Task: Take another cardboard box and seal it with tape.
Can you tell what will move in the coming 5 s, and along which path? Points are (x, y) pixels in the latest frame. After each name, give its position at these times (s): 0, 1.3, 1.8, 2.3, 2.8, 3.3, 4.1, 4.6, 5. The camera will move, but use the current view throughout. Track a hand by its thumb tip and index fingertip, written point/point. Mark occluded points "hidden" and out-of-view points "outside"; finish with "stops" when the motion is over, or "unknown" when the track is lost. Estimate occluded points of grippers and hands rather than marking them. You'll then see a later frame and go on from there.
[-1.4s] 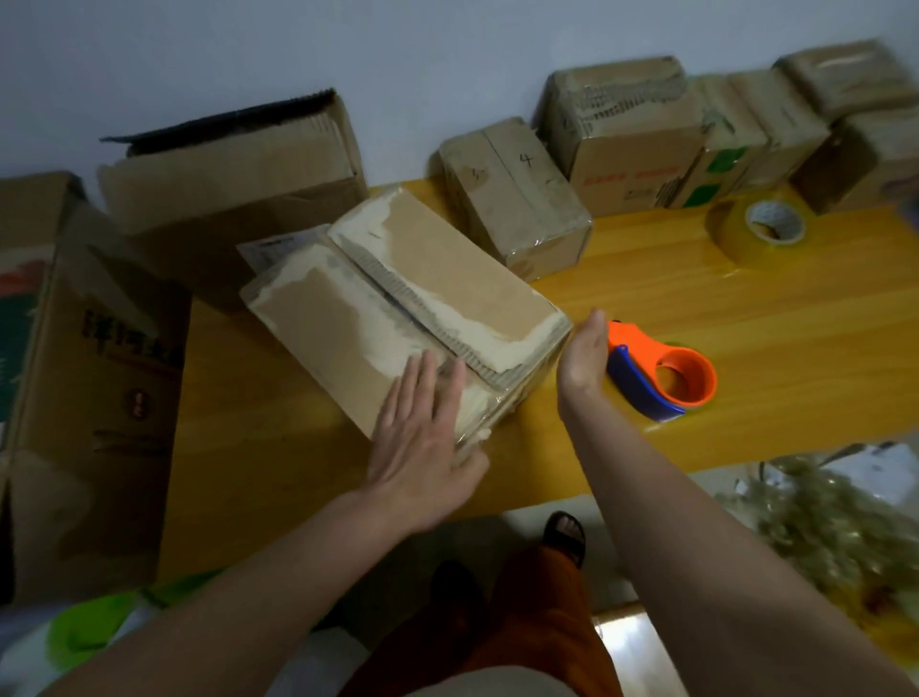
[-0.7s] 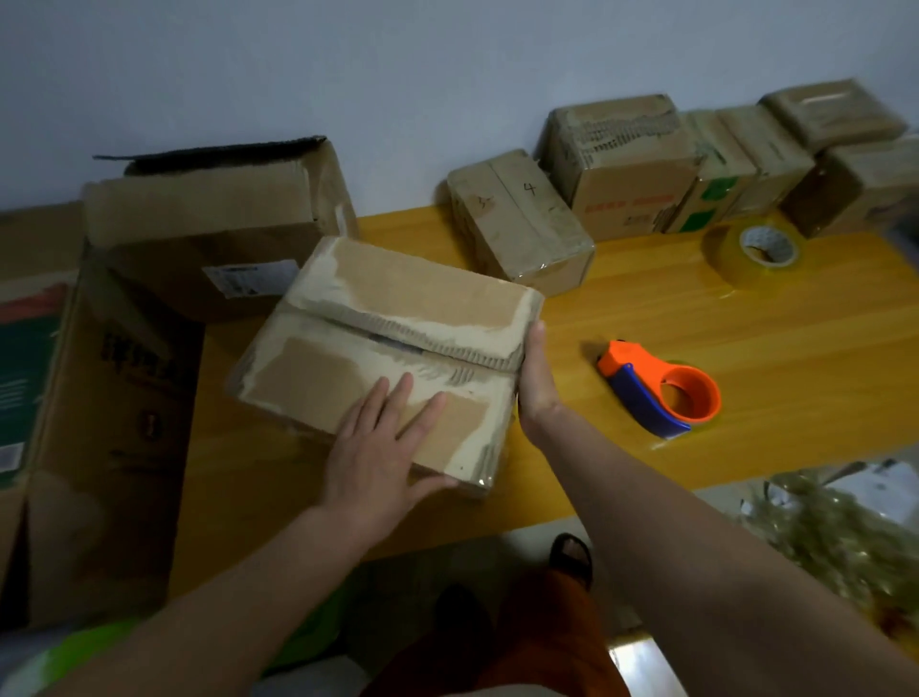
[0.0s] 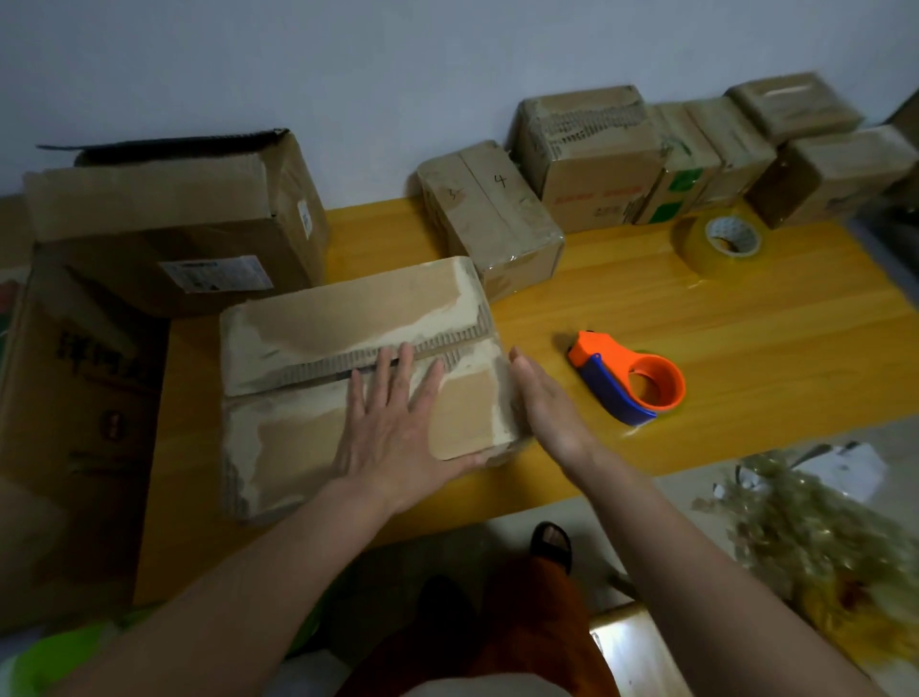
cardboard box with pale torn patches: (368, 385) (366, 390) (365, 383) (382, 343) (401, 292) (406, 298) (397, 300) stops
orange and blue tape dispenser: (626, 378) (626, 378) (626, 378) (626, 378) (626, 378) (617, 374) (597, 388) (473, 422) (479, 415)
left hand: (487, 453)/(436, 350) (309, 414)/(226, 380) (304, 432)/(205, 407) (390, 426)/(281, 407) (428, 379)/(334, 335) (463, 427)/(447, 348) (483, 334)/(547, 323) (384, 364)/(393, 362) (295, 417)/(294, 412)
right hand: (514, 358)/(512, 345) (475, 345)/(525, 318) (453, 329)/(460, 321) (452, 337)/(467, 286) (502, 319)/(507, 292) (605, 404)/(622, 401) (642, 413)/(612, 403) (473, 405)/(473, 414) (466, 407)/(483, 399)

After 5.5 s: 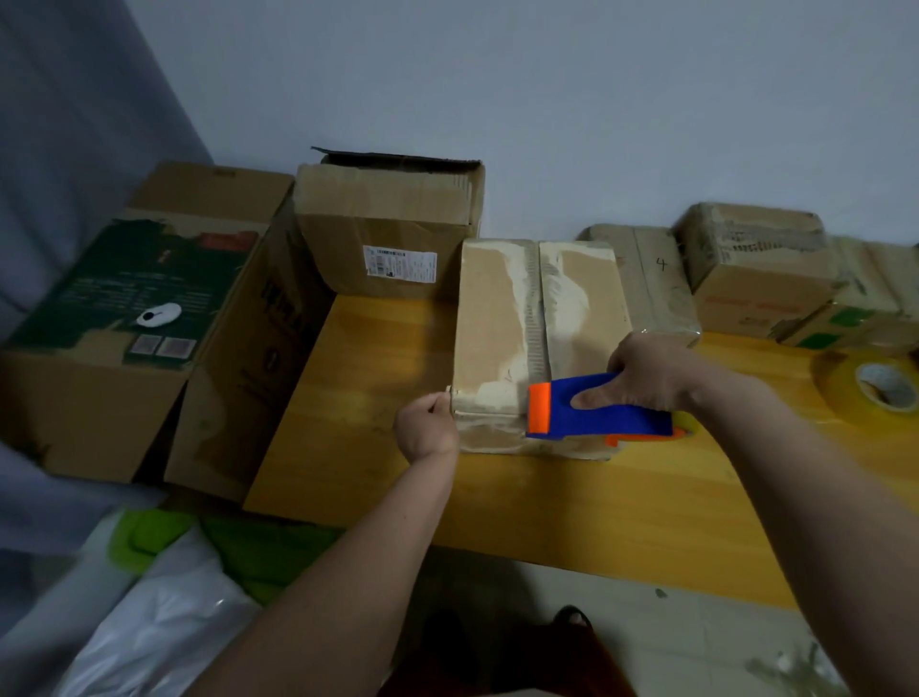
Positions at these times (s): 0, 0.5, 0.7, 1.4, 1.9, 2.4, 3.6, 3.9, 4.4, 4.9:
cardboard box with pale torn patches: (541, 341) (545, 338) (544, 340) (552, 350) (554, 348) (561, 351) (565, 347) (570, 347) (564, 349) (558, 342)
orange and blue tape dispenser: (603, 411) (614, 412) (614, 415) (691, 411) (690, 416) (707, 418) (787, 419) (794, 421) (711, 429) (749, 435)
left hand: (438, 397)/(456, 401) (475, 451)/(497, 377) (485, 454)/(494, 385) (543, 456)/(523, 381) (567, 461)/(586, 386) (574, 449)/(589, 389) (610, 455)/(634, 389) (621, 458)/(659, 389) (621, 448)/(635, 385) (594, 453)/(630, 385)
right hand: (566, 399)/(605, 386) (577, 398)/(609, 392) (575, 393)/(612, 387) (658, 398)/(692, 397) (661, 407)/(682, 409) (675, 405)/(707, 417) (755, 410)/(772, 409) (763, 410)/(790, 416) (702, 409)/(715, 413) (726, 445)/(743, 444)

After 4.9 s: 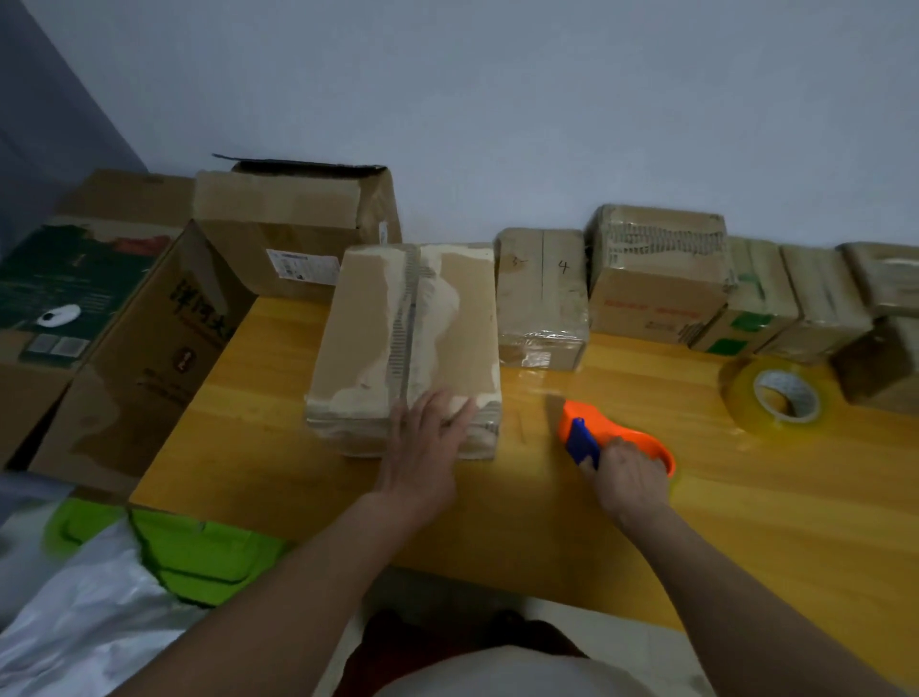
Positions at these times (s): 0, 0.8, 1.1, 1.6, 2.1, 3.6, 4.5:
cardboard box with pale torn patches: (409, 345) (404, 343) (404, 338) (392, 370) (367, 378) (329, 382) (324, 380)
orange and blue tape dispenser: (613, 443) (607, 468) stops
left hand: (437, 457)/(471, 389) (387, 463)/(397, 378) (377, 463)/(401, 382) (360, 525)/(402, 433) (375, 512)/(403, 400) (426, 469)/(397, 369) (296, 404)/(264, 349)
right hand: (587, 453)/(610, 452) (507, 374)/(494, 366) (541, 392)/(494, 374) (543, 431)/(529, 428) (507, 381)/(513, 376) (474, 417)/(444, 405) (400, 410)/(428, 368)

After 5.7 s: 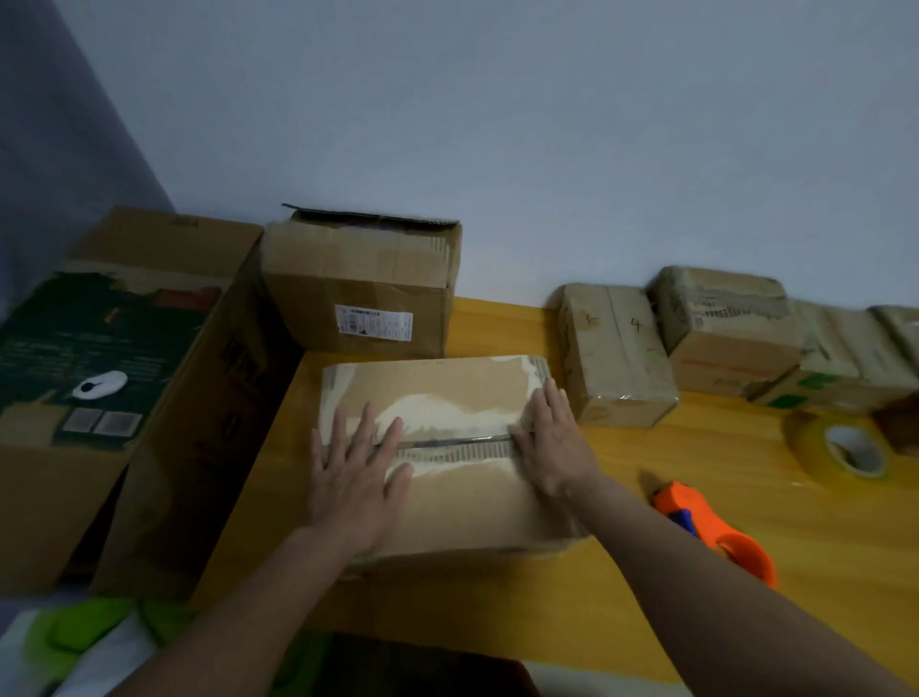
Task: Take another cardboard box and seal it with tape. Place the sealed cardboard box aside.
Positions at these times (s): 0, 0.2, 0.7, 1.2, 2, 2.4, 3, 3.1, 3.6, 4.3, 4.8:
cardboard box with pale torn patches: (445, 457) (446, 457) (442, 449) (388, 461) (309, 424) (306, 420) (304, 440) (307, 437) (361, 352) (378, 337) (378, 337)
brown cardboard box with white shipping label: (362, 285) (362, 285) (362, 285) (362, 285) (372, 271) (375, 270) (447, 317) (461, 339) (543, 430) (578, 477) (577, 487)
left hand: (408, 460)/(395, 410) (395, 431)/(357, 382) (460, 409)/(412, 358) (446, 582)/(448, 455) (400, 481)/(400, 408) (424, 487)/(391, 409) (417, 516)/(380, 432) (397, 519)/(380, 431) (368, 427)/(418, 365) (523, 437)/(471, 382) (575, 559)/(529, 437)
right hand: (515, 424)/(541, 383) (513, 396)/(535, 356) (507, 392)/(528, 350) (493, 413)/(522, 402) (430, 303)/(453, 280) (421, 266)/(433, 267) (450, 361)/(461, 368) (456, 387)/(464, 394) (526, 512)/(532, 509) (670, 519)/(747, 510) (656, 471)/(671, 447)

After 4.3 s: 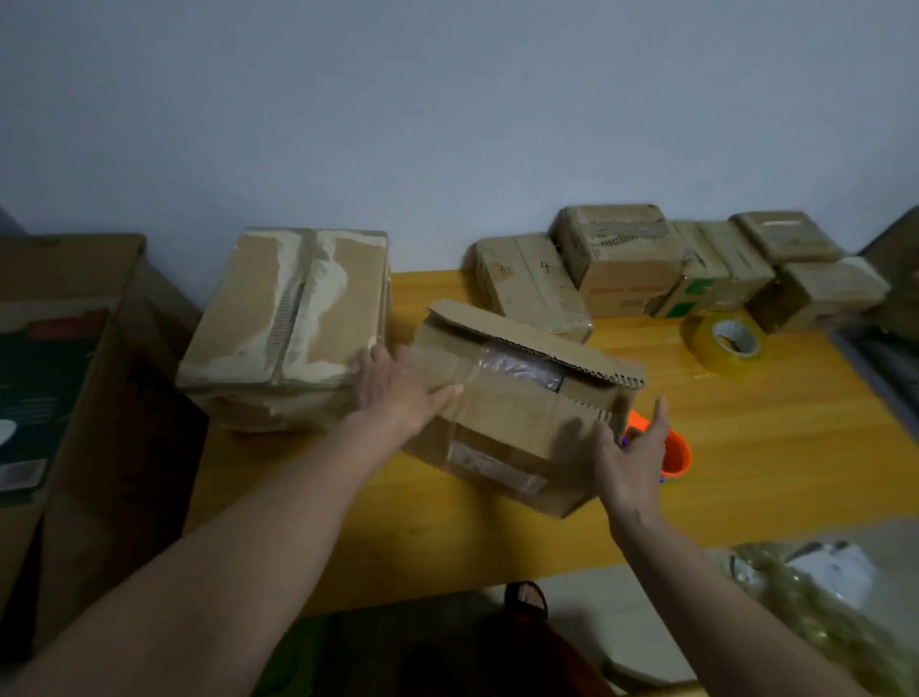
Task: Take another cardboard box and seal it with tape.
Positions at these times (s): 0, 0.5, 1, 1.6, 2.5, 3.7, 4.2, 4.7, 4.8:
orange and blue tape dispenser: (661, 447) (661, 447) (651, 438) (637, 424) (632, 371) (507, 391) (489, 392) stops
brown cardboard box with white shipping label: (517, 410) (516, 419) (521, 417) (516, 420) (525, 436) (525, 436) (525, 436) (528, 427) (525, 428)
left hand: (461, 386)/(403, 347) (524, 477)/(465, 383) (597, 454)/(560, 379) (593, 455)/(546, 384) (547, 322)/(578, 331) (383, 416)/(387, 420) (398, 423)/(404, 435) (442, 451)/(413, 404) (437, 455)/(408, 408)
right hand: (598, 423)/(657, 400) (580, 387)/(590, 365) (654, 408)/(646, 420) (640, 448)/(646, 445) (690, 400)/(679, 396) (476, 377)/(531, 370) (445, 378)/(501, 365) stops

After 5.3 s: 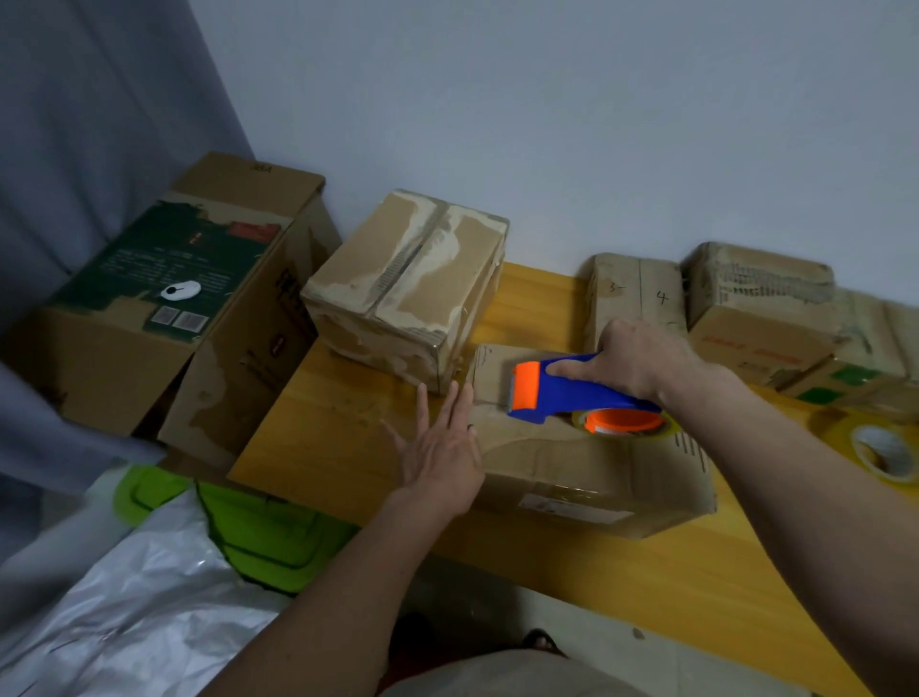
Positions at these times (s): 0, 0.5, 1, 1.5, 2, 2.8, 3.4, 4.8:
orange and blue tape dispenser: (586, 395) (592, 401) (657, 410) (659, 412) (716, 418) (788, 422) (791, 440) (826, 500)
brown cardboard box with white shipping label: (589, 446) (589, 448) (581, 447) (574, 446) (571, 442) (566, 438) (556, 425) (547, 406)
left hand: (472, 425)/(467, 376) (555, 484)/(505, 375) (550, 498)/(509, 372) (610, 506)/(567, 389) (606, 504)/(567, 387) (662, 507)/(618, 392) (718, 510)/(669, 403) (671, 501)/(700, 425)
right hand: (543, 365)/(604, 369) (563, 372)/(612, 379) (618, 384)/(668, 389) (621, 384)/(669, 387) (676, 391)/(715, 392) (745, 390)/(794, 401) (765, 407)/(803, 431) (834, 476)/(818, 500)

